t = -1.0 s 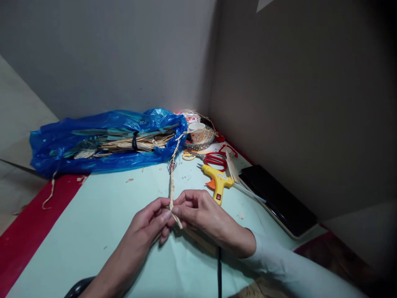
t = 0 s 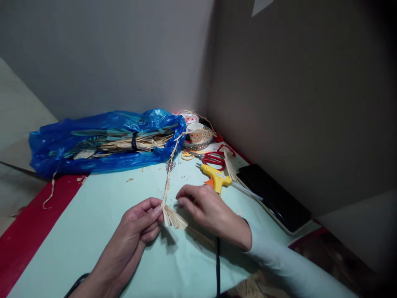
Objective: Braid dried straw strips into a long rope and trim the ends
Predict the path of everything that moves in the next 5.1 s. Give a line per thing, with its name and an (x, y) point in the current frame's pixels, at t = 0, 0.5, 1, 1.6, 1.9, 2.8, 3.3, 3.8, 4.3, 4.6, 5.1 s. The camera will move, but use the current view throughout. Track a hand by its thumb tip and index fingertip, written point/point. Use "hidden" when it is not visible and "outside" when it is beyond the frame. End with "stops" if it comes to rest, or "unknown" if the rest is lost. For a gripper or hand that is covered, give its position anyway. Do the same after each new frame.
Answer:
long pale straw strip: (198, 235) (207, 227) (208, 256) (208, 264) (201, 263) (202, 260) (192, 264) (179, 262) (191, 263) (193, 259) (178, 262)
left hand: (167, 206)/(166, 212) (166, 204)/(164, 215) (170, 207)/(168, 215) (172, 208)/(169, 216) (170, 208)/(168, 216) (170, 207)/(171, 215) (172, 210)/(171, 218) (168, 206)/(169, 217) (168, 206)/(166, 223) (169, 207)/(167, 224) (174, 213)/(170, 227)
right hand: (178, 205)/(177, 210) (183, 198)/(186, 204) (184, 219)/(187, 228) (185, 228)/(189, 233) (182, 229)/(188, 237) (182, 217)/(189, 226) (175, 222)/(183, 232) (172, 218)/(172, 227) (178, 213)/(183, 229) (180, 208)/(181, 223) (182, 219)/(181, 230)

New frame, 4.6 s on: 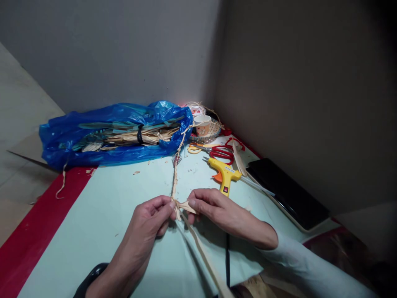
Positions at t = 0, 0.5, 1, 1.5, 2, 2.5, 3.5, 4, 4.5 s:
long pale straw strip: (203, 253) (187, 255) (183, 257) (202, 258) (196, 259) (197, 295) (215, 259) (216, 262) (223, 259)
left hand: (176, 200)/(175, 217) (182, 207)/(178, 220) (183, 205)/(182, 217) (183, 205)/(179, 223) (182, 208)/(179, 223) (183, 210)/(185, 214) (177, 210)/(174, 215) (177, 216)/(172, 226) (173, 241)/(187, 224)
right hand: (188, 201)/(189, 217) (190, 213)/(190, 223) (182, 214)/(184, 211) (186, 212)/(187, 221) (187, 214)/(185, 223) (181, 236)/(174, 229) (176, 210)/(172, 222) (177, 211)/(179, 218) (176, 212)/(178, 217)

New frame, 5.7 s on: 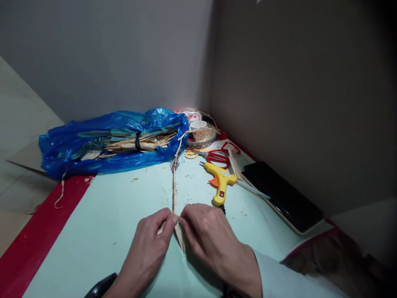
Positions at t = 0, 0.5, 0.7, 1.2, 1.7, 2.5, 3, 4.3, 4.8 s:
long pale straw strip: hidden hidden hidden hidden (160, 265) (189, 265) (193, 289) (160, 271) (157, 275)
left hand: (178, 214)/(167, 233) (177, 216)/(170, 238) (178, 220)/(175, 236) (179, 217)/(175, 234) (178, 223)/(178, 234) (173, 224)/(173, 236) (180, 246)/(190, 232) (180, 216)/(177, 221) (177, 216)/(174, 230)
right hand: (182, 221)/(185, 231) (180, 227)/(181, 240) (181, 231)/(176, 241) (181, 241)/(175, 227) (170, 221)/(172, 237) (181, 219)/(181, 227) (181, 218)/(184, 222) (180, 224)/(179, 230) (192, 205)/(192, 213)

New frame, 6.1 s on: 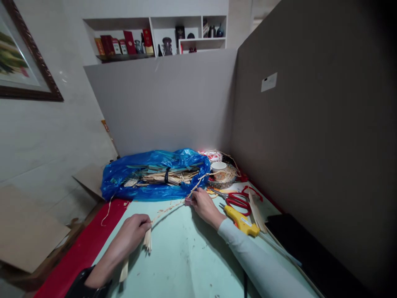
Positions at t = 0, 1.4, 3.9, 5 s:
braided straw rope: (185, 201) (194, 192) (200, 187) (199, 188)
right hand: (195, 201)/(191, 203) (200, 200)/(195, 196) unknown

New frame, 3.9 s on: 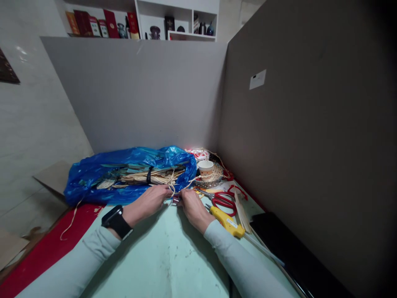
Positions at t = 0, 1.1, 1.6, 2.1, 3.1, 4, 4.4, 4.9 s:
braided straw rope: (185, 187) (184, 188) (184, 187) (182, 189) (188, 187) (180, 190) (173, 160) (171, 168)
long pale straw strip: hidden hidden hidden (135, 231) hidden (149, 249) stops
left hand: (171, 201)/(169, 201) (164, 202)/(169, 209) (168, 200)/(172, 202) (167, 200)/(173, 195) (174, 203)/(179, 205) (172, 206)/(171, 210) (174, 212)/(172, 216) (172, 210)/(170, 213)

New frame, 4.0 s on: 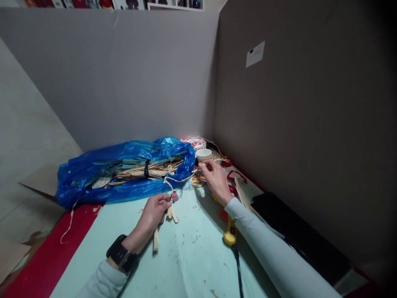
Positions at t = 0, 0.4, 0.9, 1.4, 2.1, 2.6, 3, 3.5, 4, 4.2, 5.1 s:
braided straw rope: (181, 180) (171, 151) (169, 160) (171, 160) (172, 162) (174, 162) (174, 165) (174, 165) (174, 162) (174, 164) (172, 166)
long pale straw strip: (156, 240) (157, 237) (156, 240) (154, 240) (154, 243) (152, 243) (156, 245) (165, 251) (165, 250) (163, 250) (165, 253)
wide pale husk strip: (243, 195) (243, 195) (243, 195) (243, 195) (243, 195) (243, 195) (243, 195) (243, 195) (243, 195) (236, 201) (201, 232)
left hand: (174, 197)/(174, 201) (177, 203)/(175, 207) (175, 201)/(173, 204) (174, 199)/(171, 200) (171, 200)/(173, 188) (171, 202)/(175, 189) (181, 205)/(178, 197) (187, 207)/(182, 211) (187, 211)/(182, 216) (187, 210)/(180, 216) (187, 210)/(185, 209)
right hand: (202, 164)/(201, 166) (177, 134)/(166, 127) (181, 200)/(177, 196) (178, 198)/(176, 194) (179, 197)/(182, 193) (180, 194)/(181, 191) (185, 191)/(181, 185) (191, 211)/(192, 220) (201, 207)/(200, 208) (233, 178)/(233, 178) (191, 211)/(190, 212)

